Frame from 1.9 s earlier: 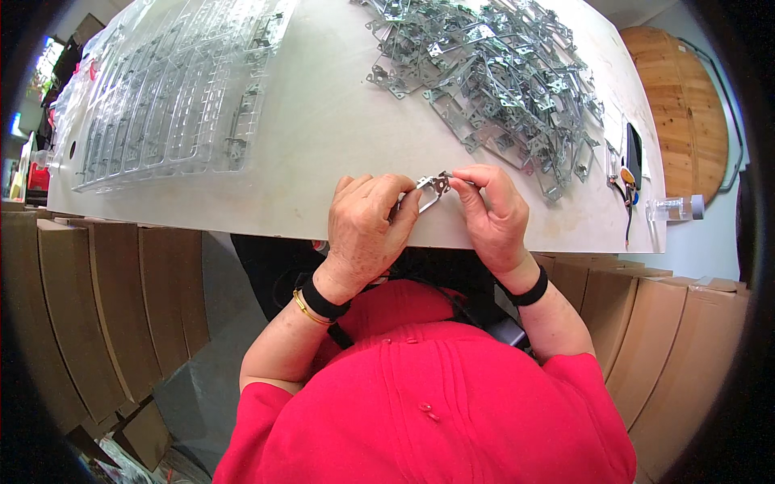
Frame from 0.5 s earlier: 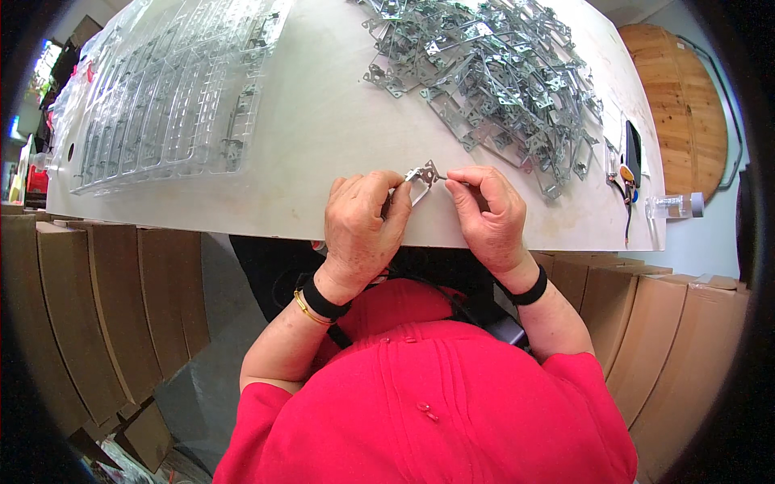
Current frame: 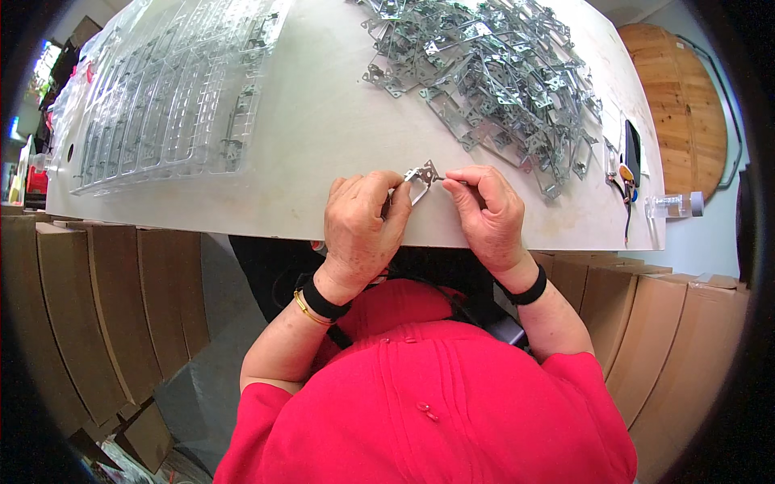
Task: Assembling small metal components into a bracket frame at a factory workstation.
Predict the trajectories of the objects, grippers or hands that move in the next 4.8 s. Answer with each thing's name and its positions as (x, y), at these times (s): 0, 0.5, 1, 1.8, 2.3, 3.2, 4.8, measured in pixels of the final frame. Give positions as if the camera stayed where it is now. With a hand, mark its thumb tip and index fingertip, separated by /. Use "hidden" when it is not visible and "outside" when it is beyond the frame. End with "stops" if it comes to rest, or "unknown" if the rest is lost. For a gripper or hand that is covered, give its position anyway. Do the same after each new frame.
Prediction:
rectangular metal bracket frame: (414, 190) (415, 189) (415, 188) (414, 188) (414, 177) (416, 163) (405, 190)
thin metal pin tool: (454, 180) (453, 180) (451, 182) (451, 182) (456, 183) (463, 165) (458, 176)
right hand: (448, 184)/(456, 177) (450, 184)/(454, 176) (446, 185)/(458, 181) (443, 186)/(457, 185) (452, 185)/(460, 181) (460, 168)/(464, 164) (451, 179)/(459, 171)

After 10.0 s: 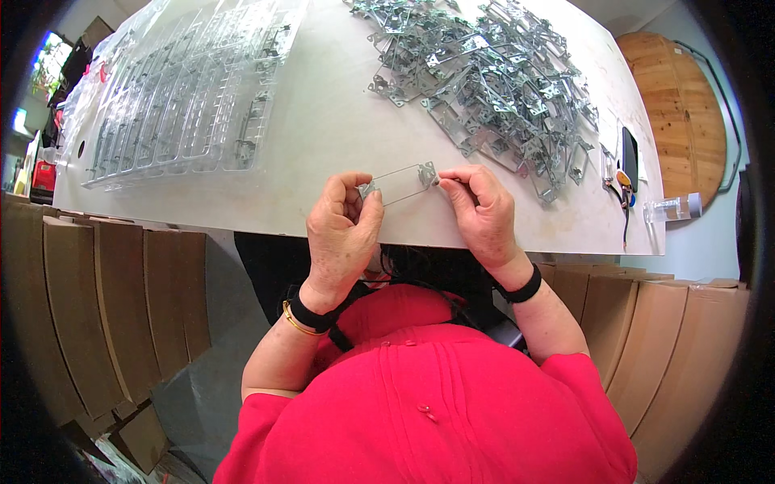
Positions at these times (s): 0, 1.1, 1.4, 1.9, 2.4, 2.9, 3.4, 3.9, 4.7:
rectangular metal bracket frame: (398, 185) (399, 185) (401, 189) (391, 180) (387, 185) (381, 173) (377, 183) (378, 195) (172, 30)
thin metal pin tool: (449, 181) (446, 183) (450, 179) (458, 174) (454, 177) (462, 174) (476, 197) (499, 207) (494, 203)
left hand: (377, 196)/(368, 180) (377, 196)/(368, 180) (375, 192)/(365, 180) (347, 195)/(350, 191) (355, 203)/(353, 190) (365, 194)/(361, 187) (370, 196)/(360, 193) (370, 201)/(359, 197) (159, 43)/(158, 52)
right hand: (442, 183)/(448, 177) (445, 179)/(457, 180) (454, 172)/(461, 173) (458, 168)/(463, 171) (458, 171)/(461, 173) (466, 170)/(468, 174) (478, 187)/(480, 193) (500, 200)/(504, 202) (496, 198)/(499, 200)

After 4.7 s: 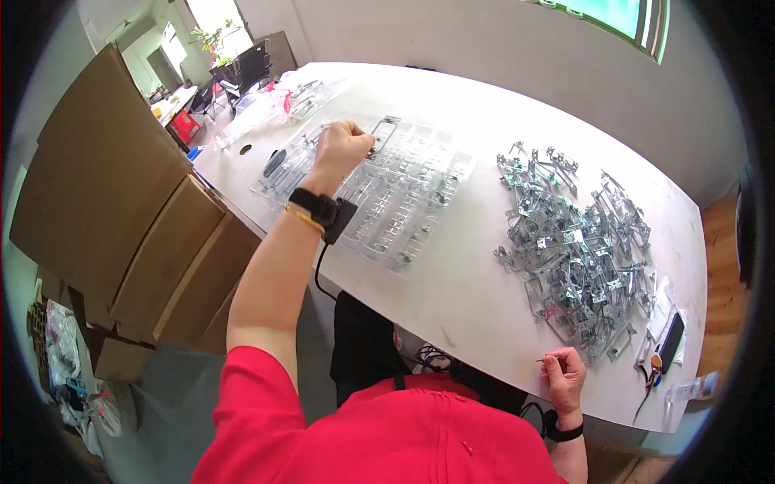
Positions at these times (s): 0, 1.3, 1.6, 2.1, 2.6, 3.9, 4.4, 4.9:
rectangular metal bracket frame: (381, 136) (387, 153) (390, 153) (397, 155) stops
thin metal pin tool: (545, 359) hidden (545, 362) (549, 362) (539, 372) (546, 381) stops
rectangular metal bracket frame: hidden hidden hidden hidden hidden (536, 293) (533, 286) (534, 276)
left hand: (368, 137)/(363, 142) (376, 153)/(376, 162) (379, 152)/(379, 161) (499, 253)/(489, 246) (524, 326)/(525, 315) (530, 292)/(534, 283) (531, 291)/(526, 282) (530, 278)/(525, 277)

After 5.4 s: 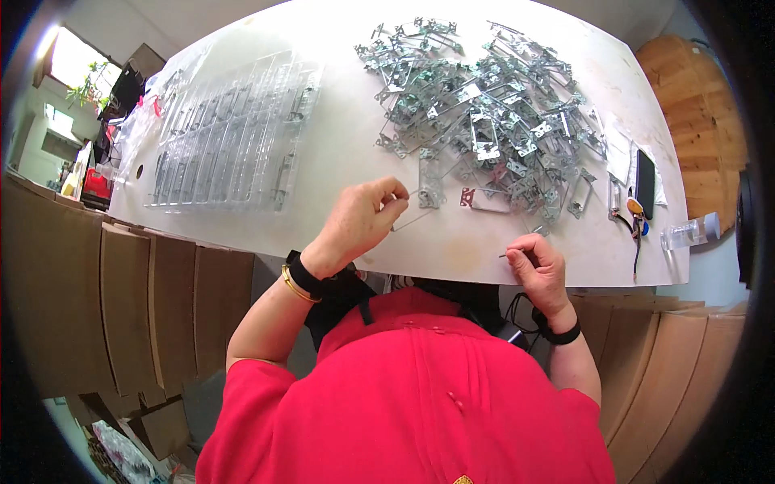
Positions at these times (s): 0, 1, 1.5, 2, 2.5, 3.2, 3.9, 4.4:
thin metal pin tool: (507, 255) (474, 251) (468, 250) (455, 217) stops
rectangular metal bracket frame: (414, 208) (397, 220) (400, 230) (409, 232) stops
left hand: (404, 201)/(402, 198) (382, 234)/(382, 227) (389, 244)/(381, 216) (393, 245)/(388, 216) (398, 249)/(399, 218) stops
right hand: (509, 255)/(512, 253) (479, 254)/(475, 245) (469, 257)/(468, 244) (453, 219)/(454, 211) (454, 221)/(457, 215) stops

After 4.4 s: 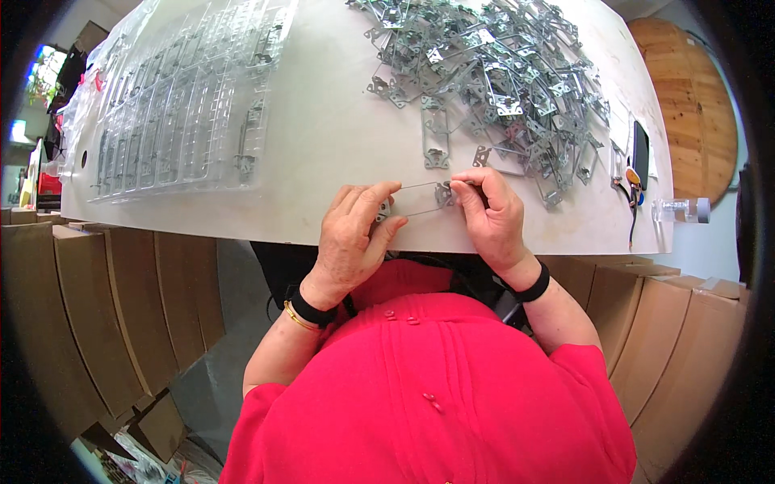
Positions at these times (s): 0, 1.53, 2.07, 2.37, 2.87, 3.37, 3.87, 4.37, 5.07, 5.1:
thin metal pin tool: (461, 183) (461, 187) (456, 187) (455, 188) (456, 188) (454, 189) (454, 194) (437, 207) (438, 200) (439, 199)
rectangular metal bracket frame: (415, 200) (410, 191) (408, 192) (409, 192) (408, 192) (408, 192) (408, 197) (399, 191) (392, 198) (392, 199)
left hand: (398, 218)/(397, 184) (395, 209)/(388, 178) (396, 210)/(387, 179) (396, 210)/(389, 179) (397, 210)/(390, 179) (395, 211)/(389, 179) (389, 210)/(389, 179) (369, 186)/(354, 176) (374, 196)/(376, 181) (374, 197)/(377, 181)
right hand: (455, 186)/(459, 179) (457, 188)/(459, 182) (451, 189)/(458, 185) (451, 190)/(458, 186) (449, 191)/(455, 187) (450, 189)/(454, 187) (451, 193)/(461, 192) (435, 215)/(443, 209) (438, 205)/(432, 195) (438, 205)/(432, 194)

